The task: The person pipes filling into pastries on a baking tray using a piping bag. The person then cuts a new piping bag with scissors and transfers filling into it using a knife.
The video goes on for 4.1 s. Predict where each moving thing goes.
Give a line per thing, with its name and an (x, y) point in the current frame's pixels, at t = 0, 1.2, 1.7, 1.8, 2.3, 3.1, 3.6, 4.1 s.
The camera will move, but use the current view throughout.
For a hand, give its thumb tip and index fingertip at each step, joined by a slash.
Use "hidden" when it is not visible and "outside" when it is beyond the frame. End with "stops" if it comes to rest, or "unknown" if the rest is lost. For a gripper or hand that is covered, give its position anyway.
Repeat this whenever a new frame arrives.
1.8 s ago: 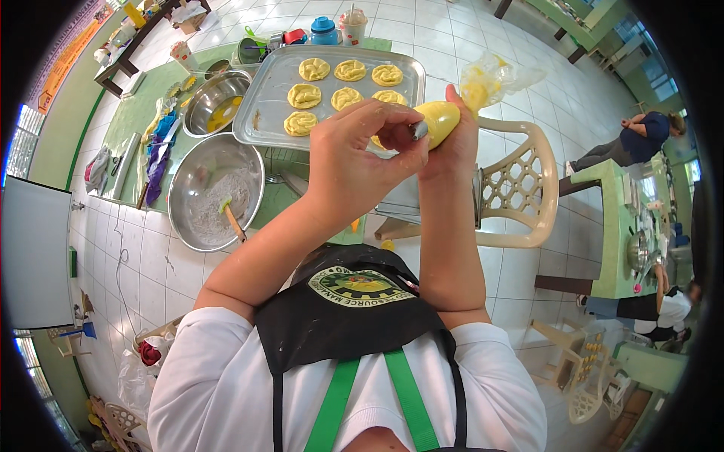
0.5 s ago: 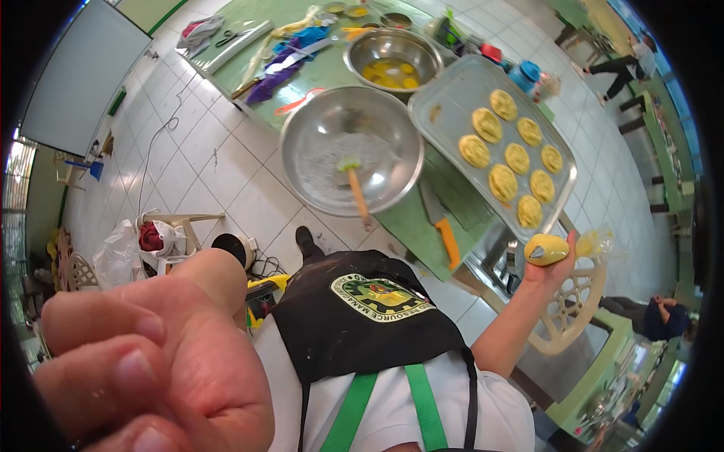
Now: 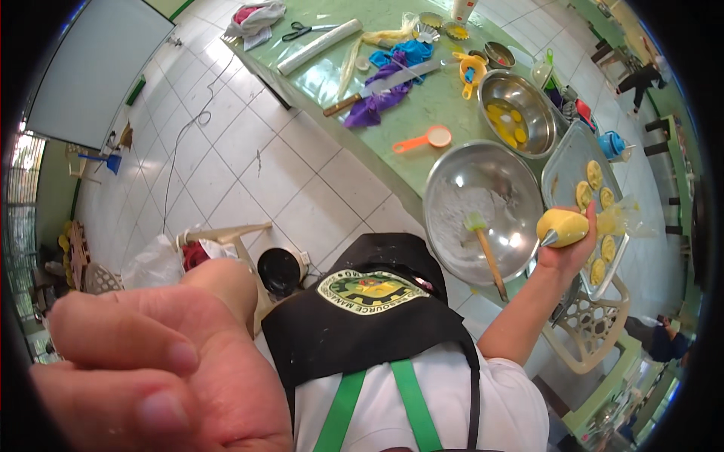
piping bag with yellow filling: (565, 227) (447, 91) (421, 45) (417, 41) (415, 38) (405, 30) (421, 61) (379, 57)
black-handled scissors: (308, 29) (309, 34) outside outside outside outside (311, 10) (297, 15)
left hand: (168, 420)/outside (307, 37)/(308, 36) (300, 18)/(306, 20) (300, 17)/(305, 19) (300, 18)/(306, 20) (304, 23)/(309, 22) (317, 30)/(317, 30) (349, 46)/(357, 56)
right hand: (594, 207)/(583, 215) (474, 73)/(471, 83) (446, 28)/(452, 35) (445, 25)/(445, 31) (446, 20)/(443, 28) (438, 17)/(430, 20) (455, 51)/(455, 58) (412, 54)/(427, 59)

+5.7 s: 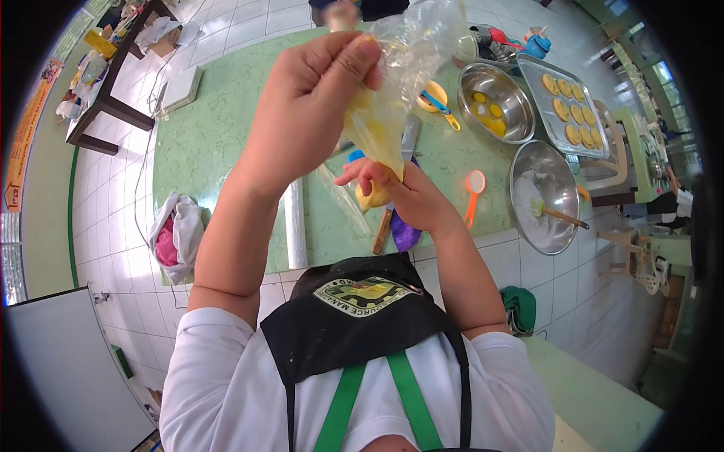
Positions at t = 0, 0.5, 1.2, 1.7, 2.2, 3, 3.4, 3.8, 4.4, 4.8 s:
piping bag with yellow filling: (373, 186) (359, 166) (447, 163) (443, 201) (468, 187) (478, 112) (463, 129) (498, 169) (625, 314) (603, 295)
left hand: (376, 48)/(376, 86) outside/(388, 45) (409, 73)/(414, 56) (268, 211)/(362, 165) (96, 298)/(86, 264) (422, 140)/(418, 121) (402, 140)/(402, 126) (398, 162)/(403, 155) (570, 241)/(568, 237) (626, 274)/(616, 272)
right hand: (372, 167)/(371, 191) (355, 128)/(344, 153) (484, 123)/(464, 148) (474, 167)/(455, 191) (532, 150)/(503, 179) (527, 105)/(509, 99) (521, 118)/(499, 120) (563, 157)/(539, 174) (643, 315)/(627, 320) (590, 301)/(587, 298)

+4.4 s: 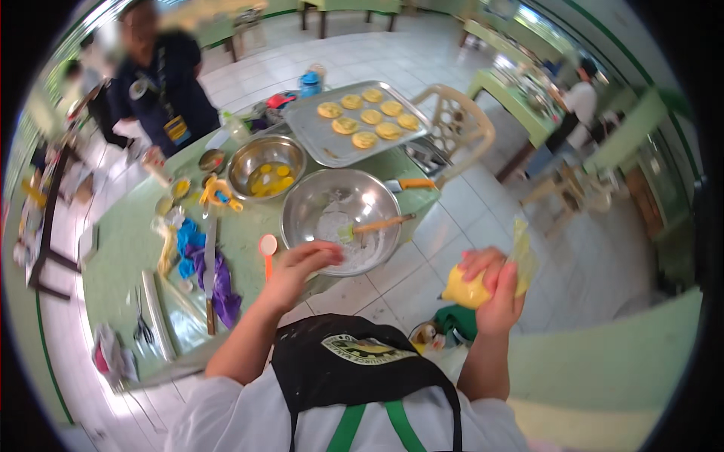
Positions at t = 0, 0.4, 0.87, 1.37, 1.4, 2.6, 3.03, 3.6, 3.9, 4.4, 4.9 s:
piping bag with yellow filling: (468, 287) (415, 284) (344, 289) (209, 322) (205, 324) (279, 222) (275, 222) (221, 156) (221, 162) (210, 165) (209, 169)
thin metal pick: (206, 251) (206, 251) (206, 251) hidden hidden (204, 246) (225, 244) (160, 211) (164, 218) (181, 222) (173, 219)
left hand: (327, 254)/(337, 250) (420, 242)/(431, 245) (297, 244)/(303, 258) (201, 277)/(201, 286) (194, 275)/(196, 282) (194, 264)/(196, 260) (220, 254)/(221, 249) (146, 225)/(157, 199) (152, 236)/(163, 207) (170, 240)/(180, 216) (162, 236)/(171, 212)
right hand: (508, 267)/(486, 289) (394, 301)/(398, 299) (342, 251)/(314, 257) (196, 317)/(204, 322) (190, 313)/(200, 321) (307, 191)/(292, 210) (309, 182)/(293, 204) (249, 114)/(231, 133) (248, 116)/(230, 140) (240, 101)/(226, 141) (240, 105)/(228, 146)

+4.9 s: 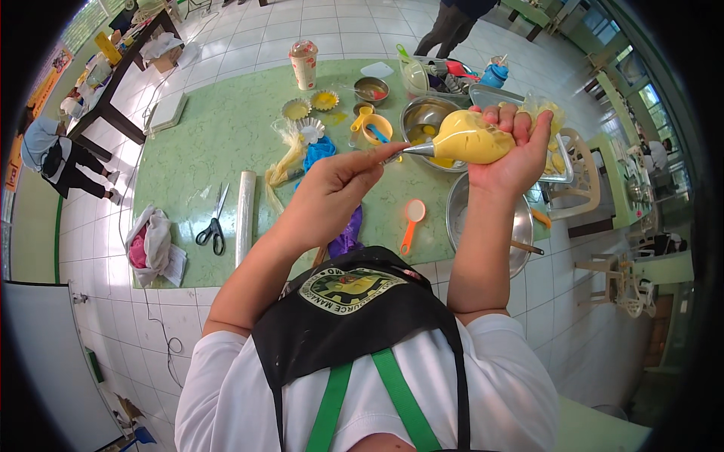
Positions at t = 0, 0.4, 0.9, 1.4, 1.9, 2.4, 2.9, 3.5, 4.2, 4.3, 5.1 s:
piping bag with yellow filling: (473, 138) (456, 128) (433, 120) (410, 125) (411, 125) (406, 125) (405, 128) (413, 125) (416, 139) (409, 138) (379, 174)
thin metal pick: (393, 158) (381, 133) (368, 109) (359, 90) stops
left hand: (376, 174)/(398, 151) (364, 187)/(384, 173) (378, 177)/(376, 142) (387, 145)/(383, 124) (386, 144)/(383, 125) (385, 145)/(382, 126) (383, 145)/(380, 127) (374, 160)/(363, 144) (363, 160)/(358, 150) (356, 157)/(356, 150) (355, 169)/(372, 173)
right hand: (549, 115)/(520, 141) (519, 101)/(496, 122) (460, 107)/(450, 109) (432, 106)/(417, 102) (437, 105)/(413, 96) (434, 102)/(424, 111) (434, 102)/(424, 113) (475, 89)/(457, 114) (481, 81)/(459, 112) (472, 80)/(450, 112) (385, 127)/(381, 151)

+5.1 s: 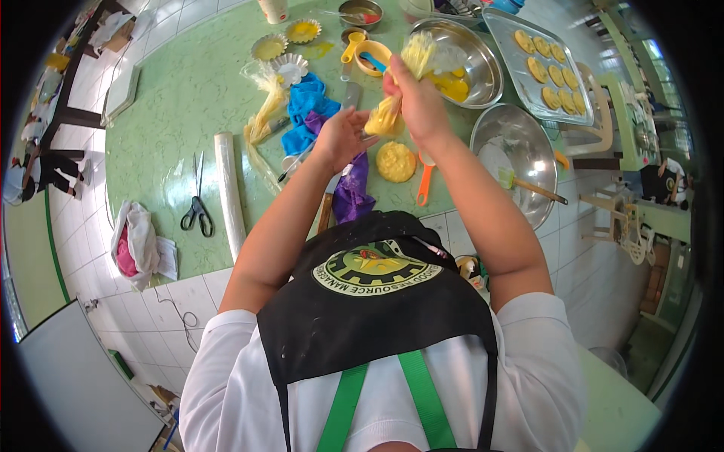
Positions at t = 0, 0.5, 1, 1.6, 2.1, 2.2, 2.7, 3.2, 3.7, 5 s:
piping bag with yellow filling: (387, 113) (395, 108) (380, 115) (383, 134) (387, 103) (385, 136) (378, 130) stops
stack of clear piping bags: hidden hidden hidden hidden hidden hidden (472, 302) (472, 302) (457, 290) (430, 289)
left hand: (354, 108)/(375, 110) (400, 102)/(404, 115) (381, 90)/(389, 105) (379, 129)/(388, 128) (367, 111)/(375, 112) (372, 111)/(379, 113) (390, 83)/(382, 55) (479, 280)/(482, 283) (476, 291)/(483, 285) (436, 286)/(432, 280)
right hand: (396, 57)/(391, 88) (382, 129)/(372, 129) (389, 133)/(378, 130) (390, 116)/(378, 120) (404, 124)/(397, 119) (425, 170)/(418, 160) (444, 307)/(439, 306) (449, 302)/(448, 301) (454, 306)/(446, 304) (460, 279)/(461, 268)

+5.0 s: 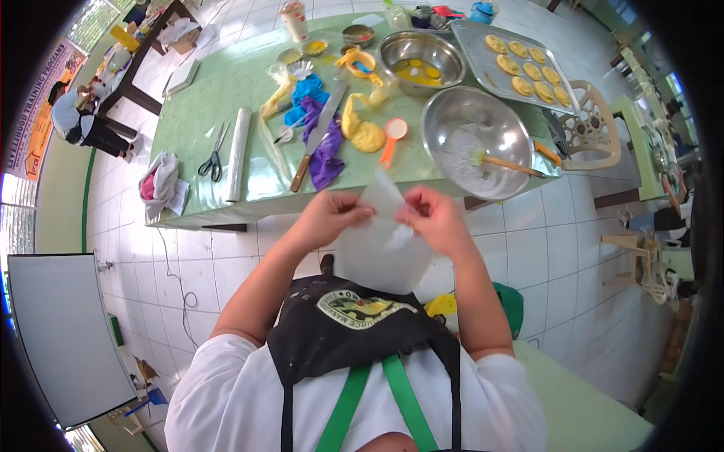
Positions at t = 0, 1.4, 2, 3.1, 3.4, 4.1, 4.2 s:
stack of clear piping bags: (382, 243) (241, 134) stops
single clear piping bag: hidden (324, 181) (285, 165) (299, 160) (243, 87) (288, 89) (290, 83)
left hand: (373, 217)/(374, 217) (313, 198)/(315, 193) (260, 161)/(255, 160) (272, 150)/(270, 128) (220, 98)/(226, 82) (268, 90)/(276, 81) (268, 87)/(277, 77)
right hand: (403, 219)/(405, 209) (320, 178)/(325, 173) (358, 186)/(362, 177) (384, 177)/(366, 171) (424, 61)/(416, 58) (431, 17)/(424, 10) (459, 4)/outside

